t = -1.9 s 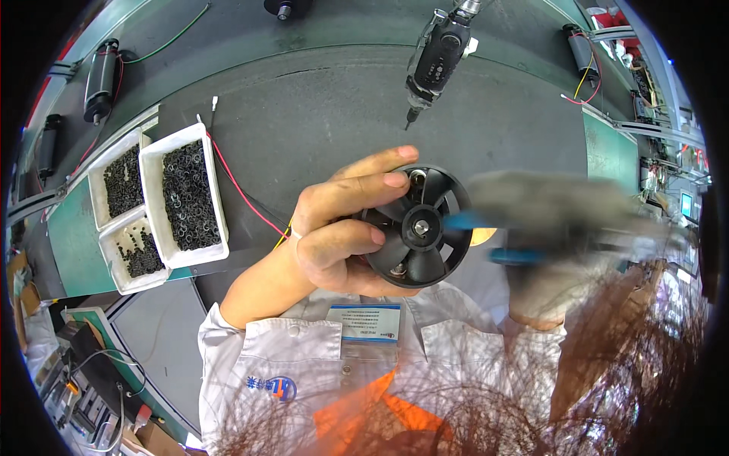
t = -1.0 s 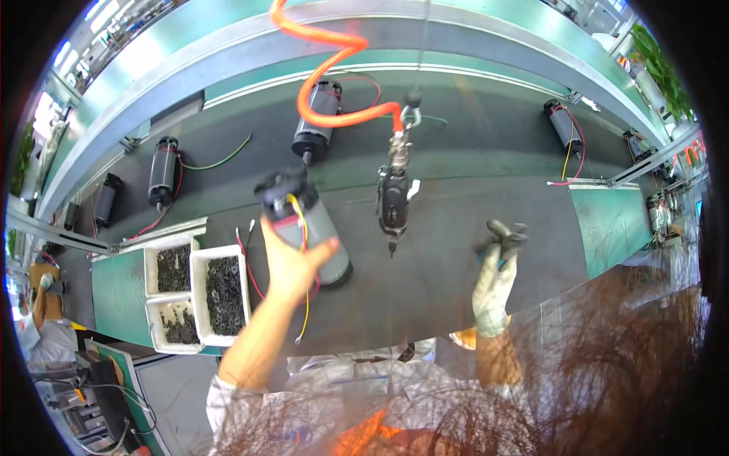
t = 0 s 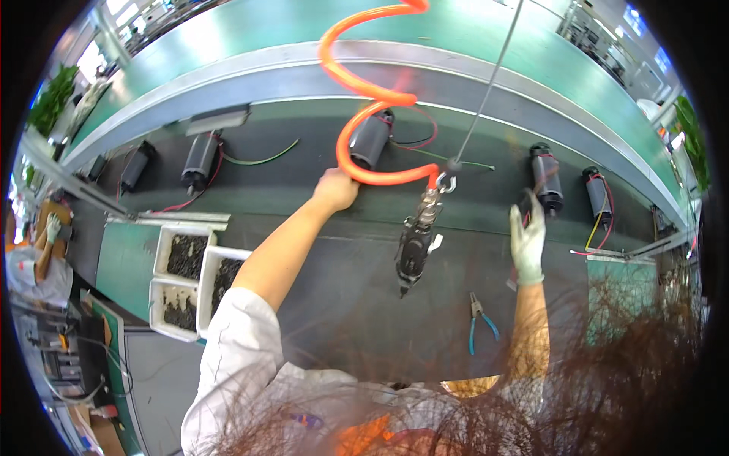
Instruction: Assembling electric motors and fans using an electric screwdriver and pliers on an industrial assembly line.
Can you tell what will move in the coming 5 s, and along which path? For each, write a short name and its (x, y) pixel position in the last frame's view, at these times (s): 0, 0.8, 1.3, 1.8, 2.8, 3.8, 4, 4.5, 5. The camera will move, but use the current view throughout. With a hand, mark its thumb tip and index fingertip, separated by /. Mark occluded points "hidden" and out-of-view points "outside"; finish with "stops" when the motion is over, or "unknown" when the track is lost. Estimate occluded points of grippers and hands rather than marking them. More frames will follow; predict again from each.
grey cylindrical motor with black fan: (370, 137) (355, 230) stops
black power screwdriver with orange coiled hose: (415, 249) (407, 232) (412, 302) (380, 359) (368, 340) (376, 298) (374, 298) (372, 306) (385, 290)
small black set screw: hidden hidden hidden (326, 361) (327, 349) (332, 325) (337, 320) (332, 329) (345, 288)
left hand: (357, 178)/(352, 163) (206, 246)/(202, 241) (186, 242)/(185, 242) (329, 367)/(326, 354) (324, 352)/(323, 342) (327, 329)/(326, 321) (328, 321)/(333, 314) (331, 335)/(330, 325) (340, 289)/(351, 291)
right hand: (510, 214)/(525, 195) (385, 240)/(398, 219) (419, 292)/(424, 270) (422, 354)/(418, 313) (401, 349)/(411, 306) (397, 316)/(419, 273) (397, 313)/(421, 269) (399, 324)/(428, 273) (406, 308)/(443, 263)

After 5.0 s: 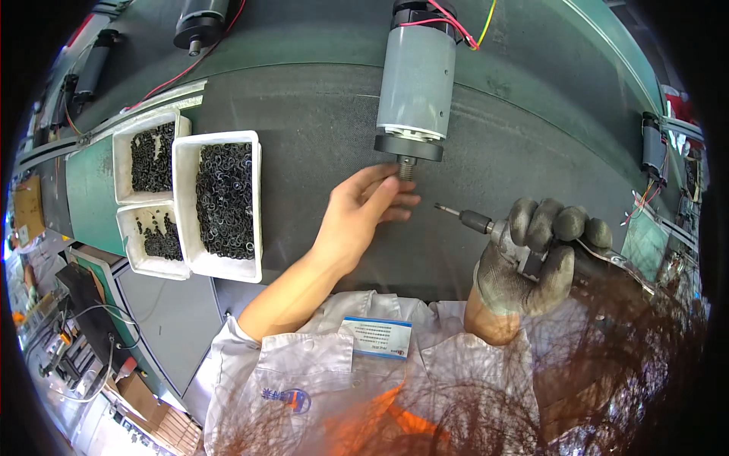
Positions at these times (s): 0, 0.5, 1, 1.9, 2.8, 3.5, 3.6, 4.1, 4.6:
grey cylindrical motor with black fan: (416, 82) (412, 121) (415, 120) (409, 120) (414, 123) stops
black power screwdriver with orange coiled hose: (552, 256) (492, 235) (455, 230) (459, 289) (558, 203) (552, 322) (527, 360) (492, 315) (504, 311)
small black set screw: (439, 206) (407, 204) hidden hidden hidden hidden hidden hidden hidden
left hand: (390, 178)/(401, 178) (401, 212)/(405, 205) (406, 213)/(407, 206) (408, 213)/(393, 199) (176, 224)/(170, 217) (308, 265)/(306, 258) (387, 282)/(383, 273) (392, 277)/(384, 262) (403, 283)/(404, 278)
right hand: (559, 277)/(612, 220) (513, 276)/(555, 224) (480, 263)/(506, 226) (457, 225)/(502, 193) (493, 185)/(520, 169) (557, 286)/(578, 237) (558, 332)/(593, 274) (532, 327)/(579, 276) (536, 321)/(589, 269)

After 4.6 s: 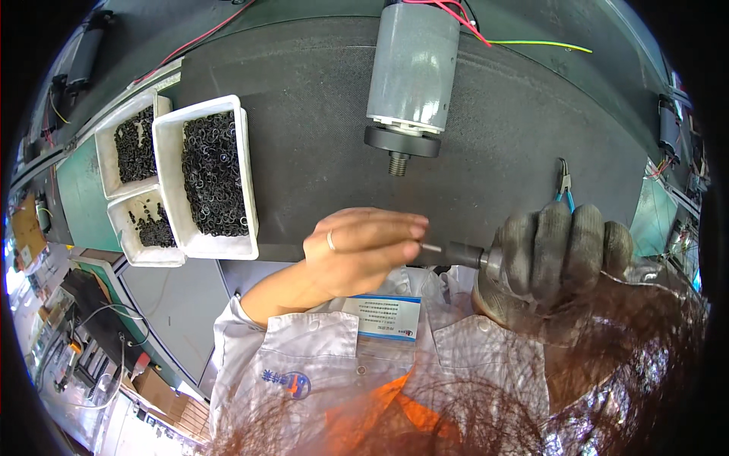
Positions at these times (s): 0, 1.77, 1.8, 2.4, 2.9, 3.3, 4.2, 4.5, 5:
blue-handled circlip pliers: (565, 187) (565, 187) (565, 187) (565, 187) (570, 184) (483, 260) (451, 252) stops
black power screwdriver with orange coiled hose: (558, 279) (508, 262) (520, 263) (579, 166) (575, 114) stops
left hand: (411, 247)/(412, 241) (219, 188)/(211, 179) (219, 187)/(212, 179) (195, 185)/(195, 177) (222, 180)/(220, 168) (394, 273)/(390, 250) (392, 256)/(396, 228) (386, 255)/(389, 228) (385, 256)/(396, 233)
right hand: (569, 287)/(628, 226) (490, 185)/(526, 163) (489, 184)/(528, 162) (544, 178)/(582, 150) (557, 197)/(576, 184) (473, 274)/(510, 228) (444, 265)/(453, 249) stops

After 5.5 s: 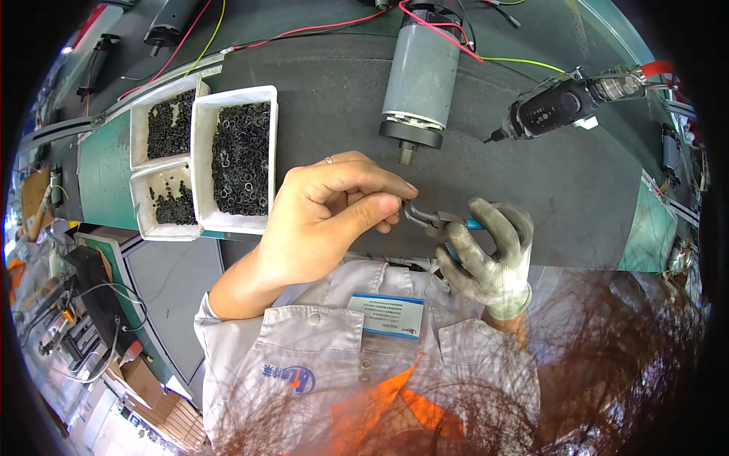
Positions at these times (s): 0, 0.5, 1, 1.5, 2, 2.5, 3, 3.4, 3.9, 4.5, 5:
grey cylindrical motor with black fan: (421, 75) (421, 75) (421, 75) (421, 75) (421, 75) (421, 75) (421, 75) (421, 75) (430, 72) (399, 101) (393, 215)
blue-handled circlip pliers: (449, 227) (499, 218) (542, 210) (534, 212) (471, 258) (462, 249) (464, 253) (460, 247) (531, 223) (567, 256) (488, 264)
small black circlip: (404, 203) (458, 190) (458, 190) (444, 207) (429, 225) (429, 218) (432, 216) (431, 216) hidden hidden (399, 221)
left hand: (393, 205)/(409, 191) (447, 132)/(454, 131) (407, 199)/(408, 187) (419, 212)/(423, 206) (415, 238)/(422, 218) (414, 232)/(419, 212) (415, 228)/(423, 207) (416, 228)/(426, 214) (449, 74)/outside (439, 133)/(390, 24) (411, 269)/(383, 212)
right hand: (449, 250)/(451, 230) (490, 229)/(498, 199) (522, 224)/(544, 200) (512, 230)/(535, 202) (460, 278)/(470, 255) (457, 261)/(457, 251) (460, 266)/(457, 262) (459, 260)/(461, 245) (495, 252)/(540, 217) (545, 279)/(569, 240) (521, 312)/(504, 258)

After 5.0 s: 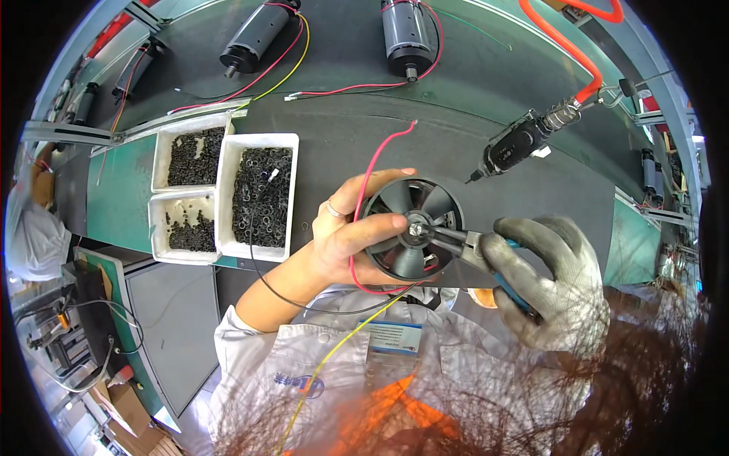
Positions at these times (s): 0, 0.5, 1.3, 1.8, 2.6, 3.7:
grey cylindrical motor with black fan: (410, 229) (432, 235) (441, 212) (547, 45) (559, 58) (613, 122)
grey cylindrical motor with black fan: (407, 35) (407, 35) (407, 35) (407, 35) (473, 37) (432, 118)
blue-handled circlip pliers: (484, 253) (486, 262) (496, 229) (540, 233) (525, 244) hidden
left hand: (423, 274)/(410, 216) (426, 246)/(435, 226) (449, 251)/(414, 157) (541, 66)/(525, 29) (461, 79)/(464, 90) (225, 138)/(220, 130)
right hand: (515, 298)/(495, 245) (520, 318)/(493, 258) (478, 267)/(514, 205) (526, 242)/(556, 229) (524, 80)/(534, 62) (486, 140)/(501, 122)

